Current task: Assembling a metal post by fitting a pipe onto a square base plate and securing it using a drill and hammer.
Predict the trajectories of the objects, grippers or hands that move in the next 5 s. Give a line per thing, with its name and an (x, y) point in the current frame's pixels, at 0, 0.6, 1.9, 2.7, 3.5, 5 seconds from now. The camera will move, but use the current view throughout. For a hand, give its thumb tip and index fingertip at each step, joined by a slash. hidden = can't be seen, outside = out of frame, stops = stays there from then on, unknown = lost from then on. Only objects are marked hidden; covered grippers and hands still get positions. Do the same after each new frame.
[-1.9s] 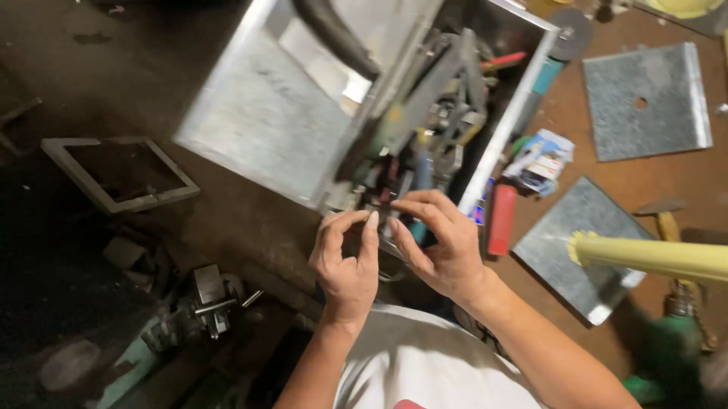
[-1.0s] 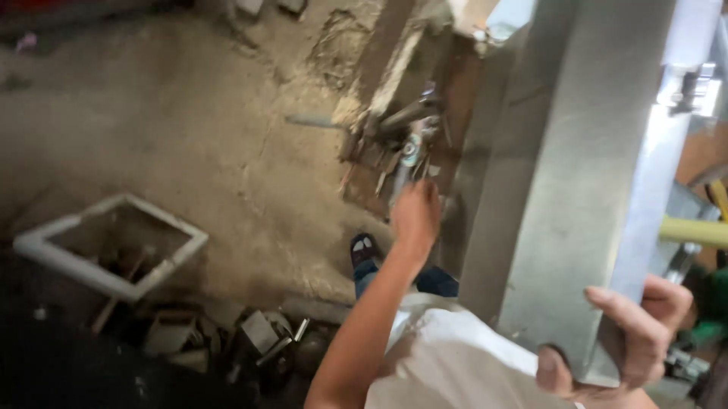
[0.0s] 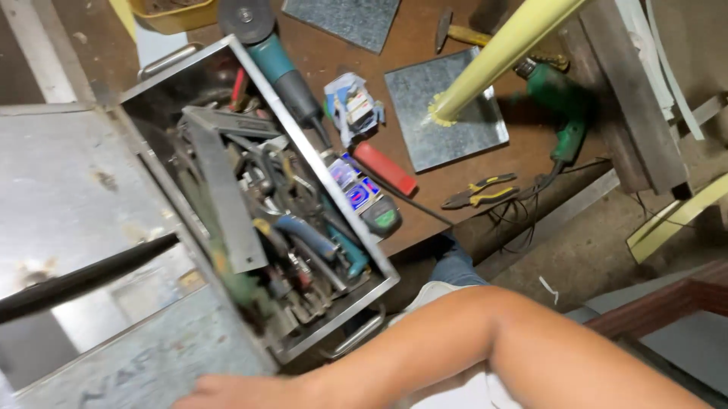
yellow pipe with square metal base plate: (466, 89) (466, 89) (466, 89) (466, 89) (466, 89) (483, 105)
yellow-handled hammer: (472, 39) (472, 39) (582, 77) (524, 145) (536, 126) (516, 37)
green electric drill: (560, 105) (560, 105) (560, 105) (560, 105) (560, 105) (689, 111)
metal toolbox lid: (102, 284) (286, 369) stops
left hand: (352, 380)/(354, 374) (471, 217)/(463, 212) (445, 149)/(438, 144) (442, 156)/(442, 154) (443, 152)/(443, 153) (455, 155)/(441, 118)
right hand: outside (510, 118)/(510, 113) (601, 130)/(591, 137) (540, 180)/(538, 176) (537, 163)/(540, 163) (685, 135)/(666, 112)

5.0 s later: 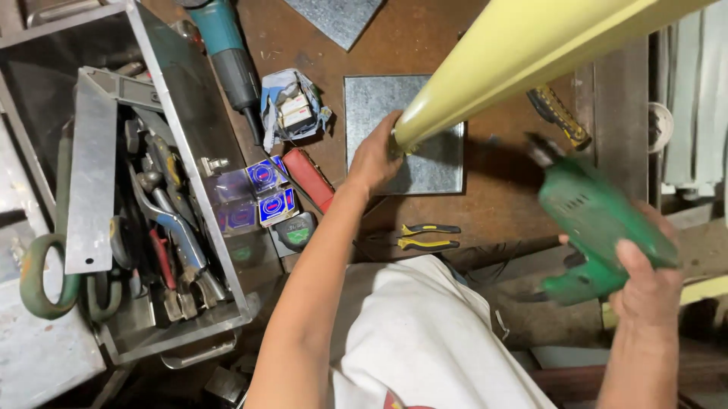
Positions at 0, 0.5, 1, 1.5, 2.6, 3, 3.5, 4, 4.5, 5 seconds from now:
yellow pipe with square metal base plate: (432, 114) (436, 124) (432, 132) (434, 130) (436, 136) (435, 139) (432, 143) (432, 148) (434, 150) (432, 141)
green electric drill: (597, 222) (474, 181) (459, 168) (464, 167) (448, 170) (462, 173) (452, 174) (449, 177) (444, 181) (528, 198)
left hand: (399, 156)/(394, 111) (410, 153)/(405, 117) (406, 151)/(406, 120) (406, 151)/(406, 121) (406, 151)/(406, 125) (405, 153)/(404, 125) stops
right hand: (605, 241)/(610, 204) (473, 201)/(500, 170) (454, 187)/(472, 169) (459, 186)/(482, 175) (442, 188)/(456, 160) (455, 190)/(466, 169) (445, 191)/(456, 167) (442, 190)/(453, 164) (437, 200)/(446, 164) (513, 203)/(535, 196)

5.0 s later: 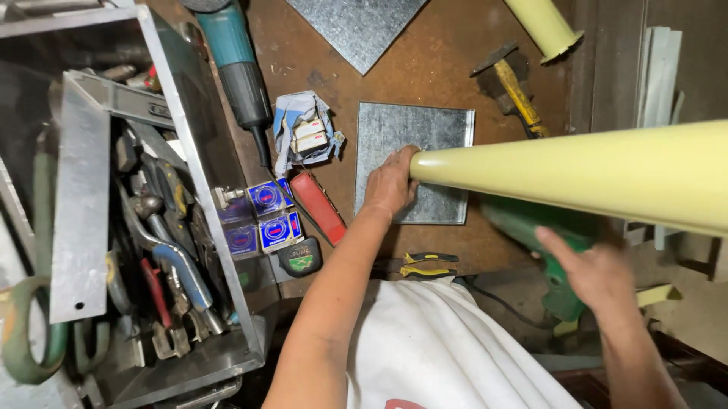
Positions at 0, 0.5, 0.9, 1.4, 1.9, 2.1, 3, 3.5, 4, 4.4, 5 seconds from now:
yellow pipe with square metal base plate: (444, 168) (399, 141) (336, 154) (323, 153) (323, 153) (323, 155) (457, 114) (525, 109) (535, 116) (542, 116) (545, 116)
green electric drill: (546, 233) (502, 198) (481, 201) (472, 220) stops
left hand: (415, 181)/(416, 153) (404, 179)/(396, 148) (390, 177)/(377, 160) (409, 199)/(388, 195) (332, 190)/(307, 184) (317, 173)/(296, 167) (438, 116)/(429, 111) (513, 99)/(503, 99) (556, 134)/(564, 118) (559, 157)/(563, 145) (563, 167)/(565, 159)
right hand: (535, 238)/(551, 231) (531, 199)/(508, 192) (505, 225)/(508, 238) (571, 186)/(576, 179) (437, 182)/(438, 180) (412, 175)/(413, 178) (531, 175)/(531, 171) (580, 175)/(579, 177) (568, 193)/(563, 188) (567, 190)/(566, 184) (566, 187)/(558, 178)

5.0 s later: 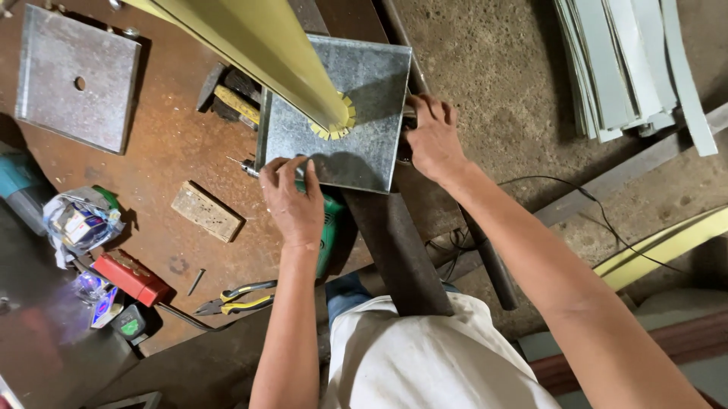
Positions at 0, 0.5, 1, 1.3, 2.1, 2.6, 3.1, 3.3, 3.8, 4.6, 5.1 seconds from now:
yellow pipe with square metal base plate: (318, 100) (325, 94) (324, 88) (317, 104) (285, 123) (250, 132) (252, 134) (254, 134) (263, 139) (330, 126) (388, 86)
left hand: (309, 164)/(300, 157) (326, 157)/(314, 148) (359, 106)/(320, 79) (349, 114)/(327, 100) (298, 127)/(283, 116) (267, 144)/(285, 123) (272, 147)/(291, 127) (279, 148)/(296, 129) (285, 140)/(299, 126) (356, 136)/(338, 127) (392, 121)/(359, 100)
right hand: (419, 148)/(406, 141) (419, 150)/(413, 145) (420, 131)/(420, 131) (428, 120)/(422, 119) (371, 136)/(361, 129) (349, 157)/(337, 146) (353, 168)/(349, 153) (358, 169)/(350, 155) (349, 166)/(351, 152) (426, 142)/(401, 132) (441, 130)/(424, 125)

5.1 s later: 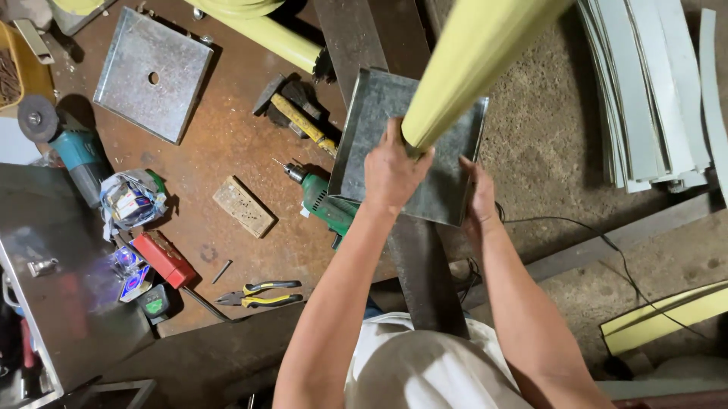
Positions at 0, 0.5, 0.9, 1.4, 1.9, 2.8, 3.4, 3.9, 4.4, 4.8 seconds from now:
yellow pipe with square metal base plate: (429, 117) (411, 125) (370, 121) (367, 117) (375, 118) (379, 117) (377, 118) (381, 113) (358, 121) (352, 117)
green electric drill: (326, 204) (326, 204) (326, 204) (326, 204) (326, 204) (326, 204) (326, 204) (302, 199) (342, 226) (342, 226)
left hand: (429, 149)/(402, 126) (430, 153)/(397, 130) (401, 150)/(378, 125) (393, 141)/(357, 107) (398, 144)/(363, 119) (380, 150)/(361, 120) (380, 146)/(362, 113) (384, 143)/(365, 112) (364, 155)/(353, 88) (365, 155)/(360, 100)
right hand: (475, 163)/(459, 157) (464, 166)/(449, 165) (429, 160)/(418, 160) (466, 156)/(470, 146) (458, 182)/(462, 170) (404, 155)/(406, 149) (401, 153)/(402, 145) (345, 244)/(346, 236) (263, 186)/(268, 168) (439, 195)/(442, 190)

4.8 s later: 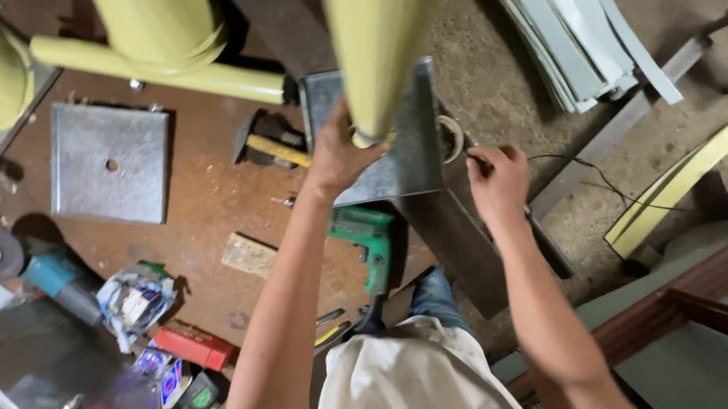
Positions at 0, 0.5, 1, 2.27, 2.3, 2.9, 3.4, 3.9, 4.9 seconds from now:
yellow pipe with square metal base plate: (373, 110) (391, 113) (384, 110) (364, 129) (364, 129) (371, 122) (365, 126) (357, 132) (366, 142)
yellow-handled hammer: (278, 150) (278, 150) (278, 150) (264, 160) (264, 160) (279, 207) (316, 217) (411, 211) (399, 196)
left hand: (388, 148)/(367, 94) (398, 143)/(389, 121) (396, 144)/(386, 125) (287, 182)/(284, 167) (289, 187)/(286, 164) (280, 202)/(286, 196) (349, 237)/(354, 215) (350, 160)/(335, 103) (380, 167)/(350, 138)
right hand: (467, 162)/(468, 157) (467, 136)/(467, 132) (459, 135)/(463, 130) (367, 179)/(373, 175) (367, 179)/(373, 175) (367, 178)/(373, 172) (371, 246)/(367, 205) (406, 254)/(410, 261) (398, 233)/(411, 248)

